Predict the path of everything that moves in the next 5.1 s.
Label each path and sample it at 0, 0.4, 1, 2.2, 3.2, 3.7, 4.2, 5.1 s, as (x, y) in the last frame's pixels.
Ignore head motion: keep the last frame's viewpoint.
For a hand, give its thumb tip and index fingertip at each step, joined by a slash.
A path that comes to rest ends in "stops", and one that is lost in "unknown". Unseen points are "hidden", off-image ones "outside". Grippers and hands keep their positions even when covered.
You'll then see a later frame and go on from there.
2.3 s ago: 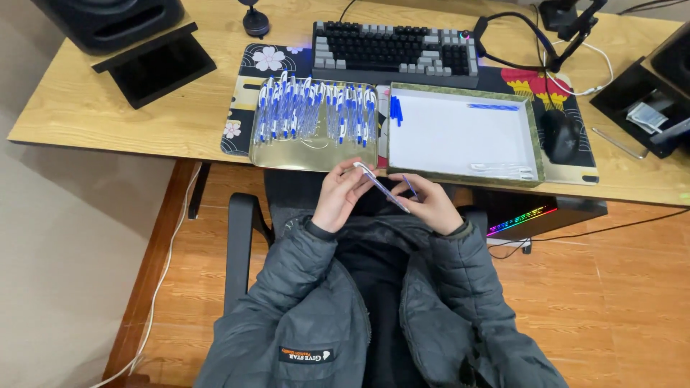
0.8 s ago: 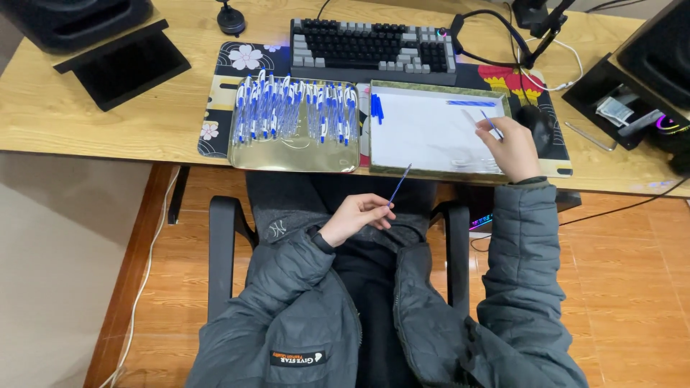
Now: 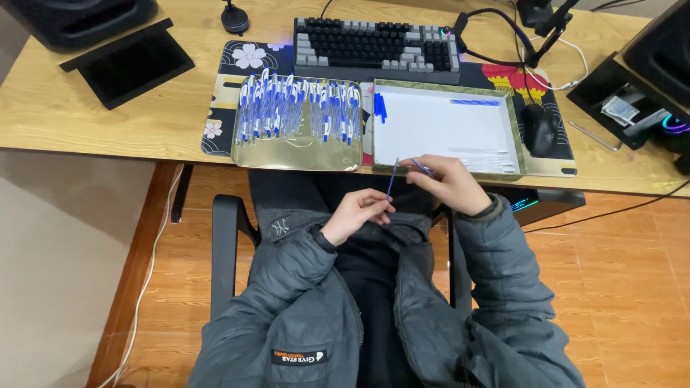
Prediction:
thin blue ink refill: (423, 168) (409, 143) (393, 135) (463, 117) (480, 113) (482, 107) (494, 147) (460, 161)
thin blue ink refill: (391, 180) (384, 177) (381, 171) (462, 108) (463, 101) (475, 101) stops
left hand: (386, 204)/(391, 200) (385, 201)/(388, 197) (381, 195)/(385, 191) (370, 183)/(379, 178) (372, 188)/(382, 187) (358, 176)/(369, 173) (294, 142)/(293, 135) (246, 134)/(248, 122)
right hand: (409, 174)/(400, 165) (390, 151)/(388, 148) (388, 151)/(388, 149) (474, 119)/(477, 117) (474, 115)/(476, 109) (472, 113)/(470, 105) (480, 150)/(469, 145) (448, 162)/(437, 160)

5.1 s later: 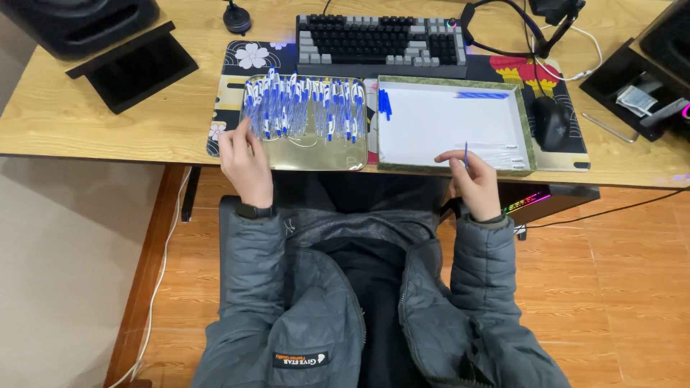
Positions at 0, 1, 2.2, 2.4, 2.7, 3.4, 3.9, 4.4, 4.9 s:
thin blue ink refill: (467, 157) (402, 178) (409, 186) (411, 183) (409, 182) (391, 196) (404, 183) (416, 171) (404, 184)
clear pen with white clip: (248, 116) (389, 182) (359, 166) (359, 171) (361, 170) (364, 175) (371, 184) (371, 188) (371, 190)
blue pen plunger: hidden (401, 170) (363, 152) (367, 155) (368, 154) (345, 156) (367, 164) (370, 164) (382, 183)
left hand: (248, 134)/(250, 122) (382, 192)/(387, 184) (353, 168)/(362, 180) (360, 171)/(363, 174) (357, 170)/(361, 167) (359, 169)/(359, 161) (375, 181)/(372, 168) (376, 184)/(372, 173) (382, 194)/(374, 186)
right hand: (455, 159)/(443, 157) (387, 178)/(383, 173) (390, 177)/(382, 170) (393, 176)/(383, 169) (391, 177)/(381, 169) (375, 184)/(369, 174) (382, 179)/(375, 174) (403, 167)/(389, 176) (380, 186)/(380, 179)

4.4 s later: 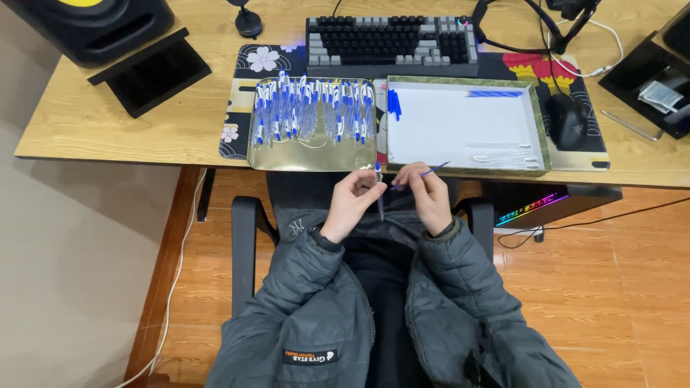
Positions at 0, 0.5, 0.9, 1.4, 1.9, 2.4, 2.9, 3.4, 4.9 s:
thin blue ink refill: (424, 174) (411, 187) (416, 184) (427, 73) (413, 85) (411, 91) (410, 91) (394, 162) (441, 124)
clear pen with white clip: (379, 191) (379, 193) (386, 191) (396, 193) (397, 195) (400, 196) (399, 198) (369, 193) (427, 106)
blue pen plunger: (377, 167) (389, 187) (391, 181) (415, 100) (405, 102) (398, 104) stops
left hand: (385, 186)/(380, 175) (390, 197)/(382, 189) (392, 196)/(386, 189) (397, 202)/(398, 194) (398, 204)/(400, 195) (401, 206)/(404, 196) (401, 206)/(403, 196) (365, 179)/(361, 152) (383, 185)/(389, 183)
right hand: (411, 170)/(396, 178) (388, 189)/(387, 182) (393, 177)/(389, 174) (417, 79)/(418, 82) (406, 95)/(405, 99) (402, 99)/(402, 94) (405, 102)/(404, 97) (386, 157)/(377, 146) (411, 133)/(410, 131)

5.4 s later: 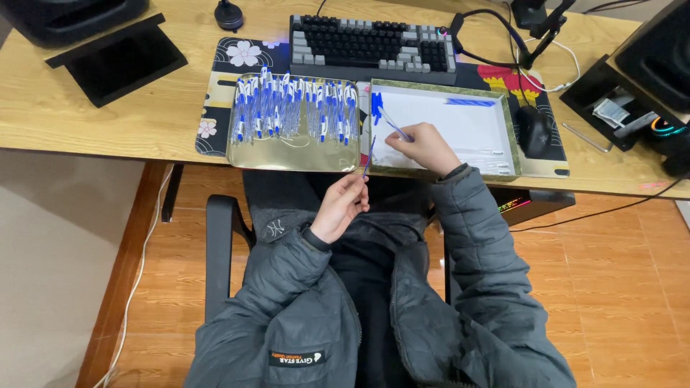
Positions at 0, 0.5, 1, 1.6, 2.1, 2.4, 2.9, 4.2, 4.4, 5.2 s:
thin blue ink refill: (401, 133) (396, 138) (473, 99) (482, 108) (478, 127) (478, 112) (484, 95) (470, 133) (470, 128) (457, 172)
clear pen with white clip: (394, 125) (389, 129) (470, 90) (480, 100) (491, 131) (503, 104) (471, 98) (469, 154) stops
thin blue ink refill: (369, 157) (391, 142) (457, 103) (462, 103) stops
left hand: (362, 180)/(368, 179) (360, 179)/(374, 177) (357, 177)/(373, 182) (359, 177)/(373, 183) (362, 179)/(374, 186) (362, 180)/(374, 186) (362, 181)/(373, 188) (359, 179)/(371, 186) (340, 162)/(353, 161) (291, 136)/(290, 130)
right hand: (388, 143)/(388, 142) (385, 144)/(380, 135) (474, 107)/(473, 102) (479, 119)/(483, 105) (479, 144)/(483, 140) (473, 126)/(474, 122) (469, 110)/(463, 105) (460, 142)/(466, 141) (459, 132)/(462, 136) (450, 176)/(442, 180)

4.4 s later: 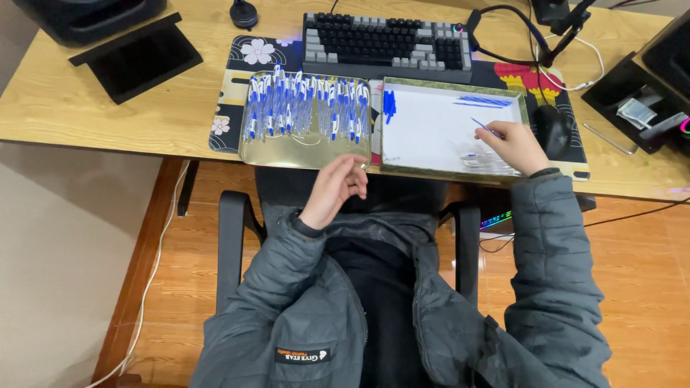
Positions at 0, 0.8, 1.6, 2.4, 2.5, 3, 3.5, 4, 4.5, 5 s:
thin blue ink refill: (486, 128) (471, 173) (455, 166) (429, 173) (416, 178) (391, 185) (404, 178) stops
clear pen with white clip: hidden hidden (276, 110) (359, 168) (377, 180) (367, 174) (341, 168) (360, 169) (361, 178) (362, 179)
blue pen plunger: hidden hidden hidden hidden (343, 162) (350, 155) (339, 149) (366, 153) (369, 154) (360, 153)
left hand: (352, 161)/(365, 160) (304, 134)/(303, 128) (285, 130)/(280, 124) (313, 152)/(319, 149) (333, 159)/(339, 157) (358, 169)/(364, 158) (354, 165)/(360, 162) (357, 167)/(371, 163) (358, 168)/(364, 159) (359, 169)/(361, 159)
right hand: (475, 132)/(478, 136) (464, 177)/(456, 181) (446, 169)/(436, 173) (422, 175)/(411, 171) (409, 180)/(399, 172) (382, 191)/(374, 185) (400, 173)/(388, 176) stops

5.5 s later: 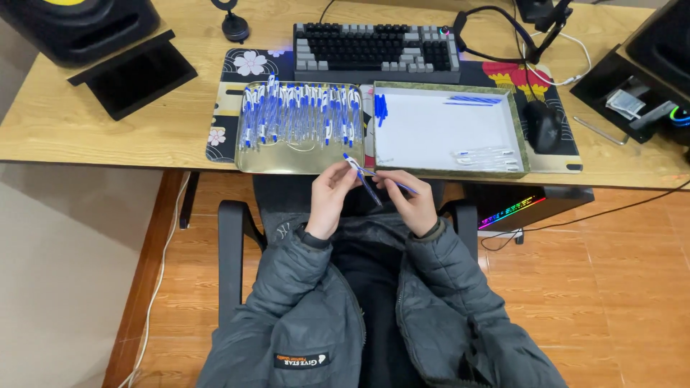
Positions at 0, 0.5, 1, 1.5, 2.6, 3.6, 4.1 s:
thin blue ink refill: (399, 185) (392, 187) (391, 187) (394, 187) (406, 178) (458, 141) (400, 82)
blue pen plunger: (346, 157) (344, 158) (343, 159) (359, 161) (382, 181) (423, 150) (402, 109)
left hand: (354, 170)/(353, 160) (355, 172)/(351, 161) (356, 173)/(351, 161) (361, 176)/(359, 165) (380, 192)/(372, 184) (378, 191)/(379, 183) (374, 186)/(380, 182)
right hand: (385, 179)/(376, 173) (382, 184)/(371, 176) (383, 184)/(371, 179) (381, 183)/(370, 178) (384, 184)/(383, 175) (429, 143)/(429, 138) (396, 97)/(403, 99)

